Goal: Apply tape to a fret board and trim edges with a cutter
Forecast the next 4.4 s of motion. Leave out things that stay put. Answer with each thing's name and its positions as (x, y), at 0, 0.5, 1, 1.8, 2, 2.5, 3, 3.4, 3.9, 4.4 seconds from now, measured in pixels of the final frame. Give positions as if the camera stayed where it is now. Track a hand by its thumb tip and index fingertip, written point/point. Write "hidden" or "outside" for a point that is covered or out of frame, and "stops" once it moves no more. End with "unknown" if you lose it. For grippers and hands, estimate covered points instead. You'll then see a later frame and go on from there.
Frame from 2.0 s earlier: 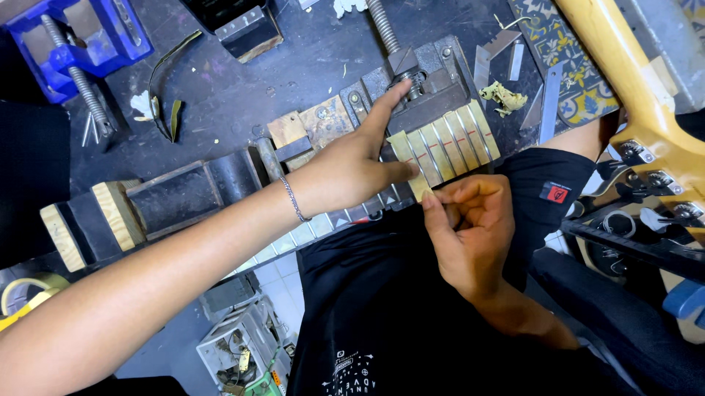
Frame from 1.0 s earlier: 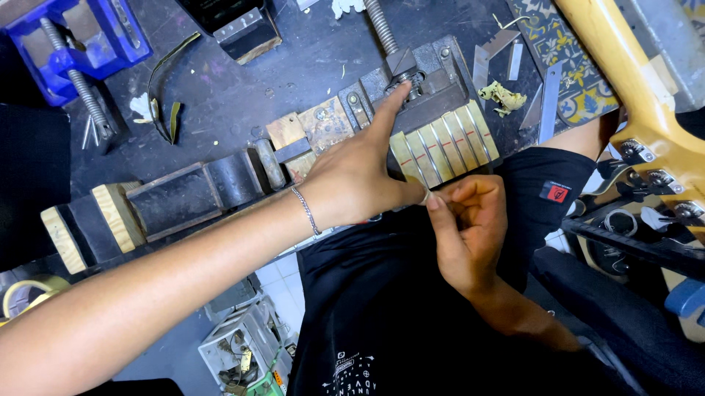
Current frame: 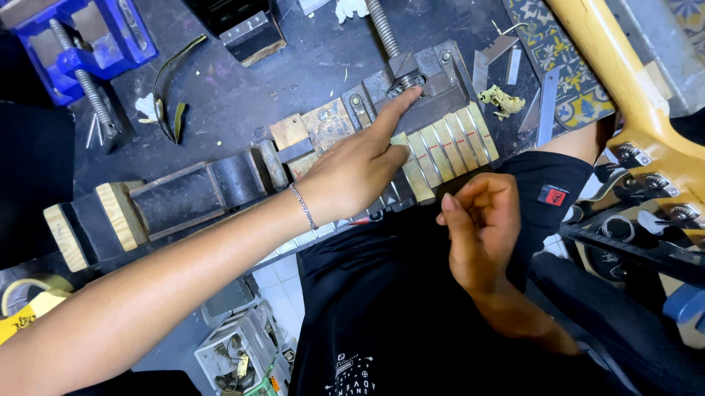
left hand: (400, 148)/(419, 88) (384, 130)/(387, 101) (392, 134)/(389, 111) (372, 125)/(378, 107) (373, 124)/(379, 107) (373, 128)/(381, 111) (372, 127)/(380, 111) (373, 126)/(381, 111) (373, 124)/(381, 110) (385, 135)/(386, 115)
right hand: (448, 198)/(466, 193) (433, 186)/(479, 92) (410, 168)/(433, 64) (405, 151)/(406, 48) (405, 145)/(407, 48) (415, 184)/(414, 71) (419, 199)/(423, 83) (417, 192)/(427, 80) (404, 155)/(410, 53) (417, 189)/(406, 77)

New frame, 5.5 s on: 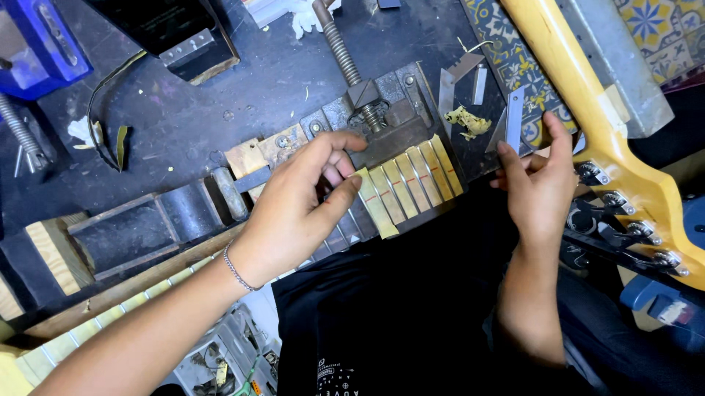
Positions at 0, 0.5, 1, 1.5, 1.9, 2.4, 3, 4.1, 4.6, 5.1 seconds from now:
steel cutter blade: (513, 123) (532, 142) (382, 207) (375, 206) (375, 201) (382, 212) (400, 245) (442, 248) (452, 247) (447, 254)
thin masking tape offcut: hidden hidden hidden hidden hidden hidden hidden hidden (352, 177) (331, 154)
left hand: (354, 180)/(363, 153) (339, 173)/(358, 151) (345, 171)/(353, 151) (342, 171)/(351, 152) (342, 172)/(350, 154) (341, 171)/(350, 154) (341, 172)/(350, 152) (386, 228)/(395, 226) (346, 173)/(347, 154) (300, 125)/(303, 109)
right hand: (505, 147)/(547, 116) (526, 184)/(545, 140) (397, 247)/(401, 204) (395, 242)/(394, 203) (402, 234)/(398, 198) (411, 246)/(403, 211) (429, 280)/(422, 245) (463, 280)/(464, 245) (476, 287)/(470, 239) (465, 293)/(458, 244)

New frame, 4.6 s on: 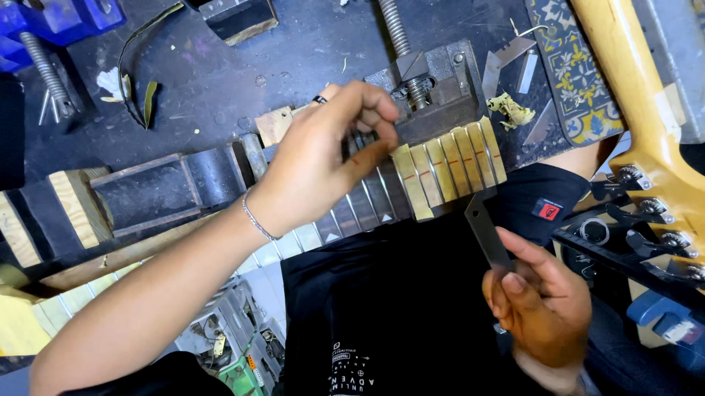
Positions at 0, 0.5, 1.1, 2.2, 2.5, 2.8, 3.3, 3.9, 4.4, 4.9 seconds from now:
steel cutter blade: (488, 235) (480, 241) (470, 233) (471, 224) (472, 223) (473, 222) (458, 223) (408, 192) (396, 181) (393, 175)
thin masking tape offcut: (394, 151) (370, 126) hidden hidden hidden hidden hidden hidden hidden hidden
left hand: (387, 147)/(393, 125) (341, 92)/(348, 74) (370, 126)/(381, 130) (401, 143)/(383, 158) (398, 141)/(379, 157) (398, 139)/(380, 159) (398, 158)/(382, 169) (385, 143)/(405, 148) (391, 144)/(398, 151) (386, 150)/(404, 148)
right hand: (507, 279)/(503, 230) (493, 284)/(489, 234) (481, 270)/(492, 235) (478, 262)/(490, 226) (478, 260)/(491, 226) (478, 259)/(493, 226) (470, 261)/(481, 230) (409, 245)/(411, 205) (413, 238)/(402, 193) (412, 231)/(399, 187)

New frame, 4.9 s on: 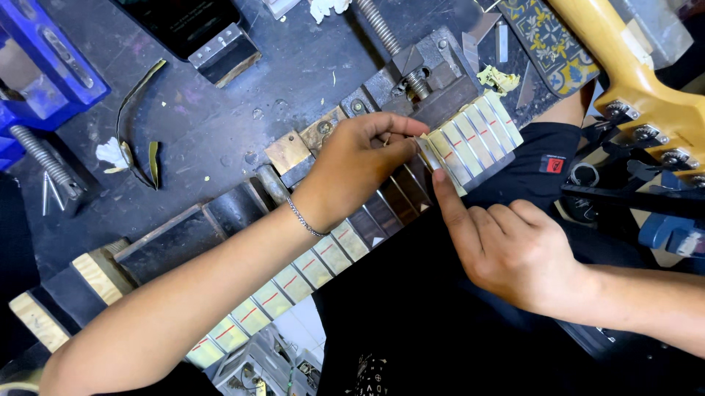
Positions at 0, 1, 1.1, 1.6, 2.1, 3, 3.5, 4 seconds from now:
steel cutter blade: (432, 163) (437, 163) (438, 166) (453, 187) (473, 211) (555, 200) (555, 187) (552, 173)
thin masking tape offcut: hidden hidden hidden hidden hidden hidden (434, 115) (411, 106)
left hand: (414, 142)/(429, 137) (420, 145)/(429, 140) (420, 144)/(428, 140) (421, 143)/(428, 140) (422, 142)/(429, 139) (474, 168)/(471, 168) (419, 89)/(427, 100) (388, 66)/(392, 76)
right hand: (467, 210)/(440, 172) (470, 212)/(447, 174) (470, 215)/(449, 177) (473, 244)/(467, 203) (488, 271)/(481, 226) (573, 234)/(578, 203) (570, 218)/(574, 187) (565, 200)/(569, 168)

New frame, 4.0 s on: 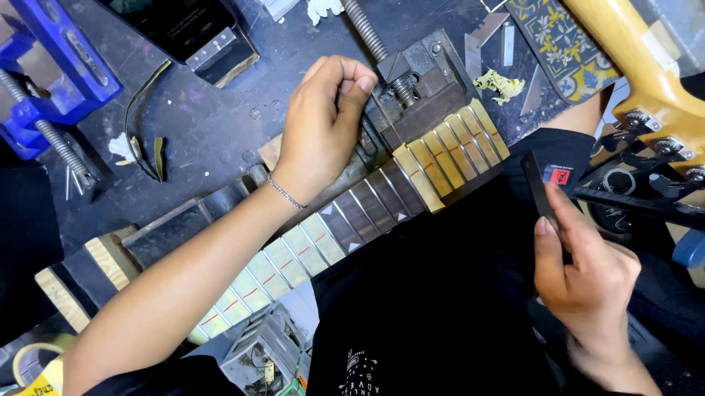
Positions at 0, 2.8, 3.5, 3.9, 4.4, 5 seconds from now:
steel cutter blade: (539, 189) hidden (532, 105) stops
thin masking tape offcut: (386, 119) (356, 105) (408, 147) (431, 136) (432, 134) (396, 135)
left hand: (362, 79)/(368, 88) (375, 122)/(358, 52) (414, 175)/(408, 127) (392, 159)/(389, 145) (345, 168)/(358, 164) (303, 218)/(319, 201)
right hand: (550, 219)/(556, 186) (441, 147)/(431, 106) (412, 126)/(394, 116) (403, 133)/(398, 110) (435, 132)/(427, 113) (392, 147)/(408, 176)

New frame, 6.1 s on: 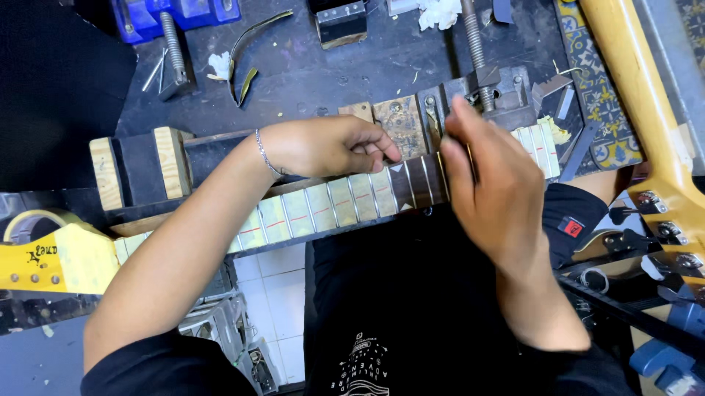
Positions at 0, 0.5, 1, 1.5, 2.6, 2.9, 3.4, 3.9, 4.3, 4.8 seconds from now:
left hand: (380, 167)/(396, 163) (379, 167)/(398, 154) (377, 165)/(401, 153) (380, 167)/(401, 154) (383, 169)/(399, 155) (384, 169)/(398, 161) (382, 167)/(396, 154) (383, 164)/(398, 143) (376, 163)/(399, 139) (380, 168)/(400, 146)
right hand: (447, 147)/(454, 107) (372, 225)/(409, 165) (369, 218)/(407, 159) (370, 227)/(390, 171) (374, 266)/(379, 211) (379, 290)/(383, 237) (395, 269)/(401, 221) (371, 292)/(366, 253) (370, 289)/(361, 254) (363, 288)/(355, 255)

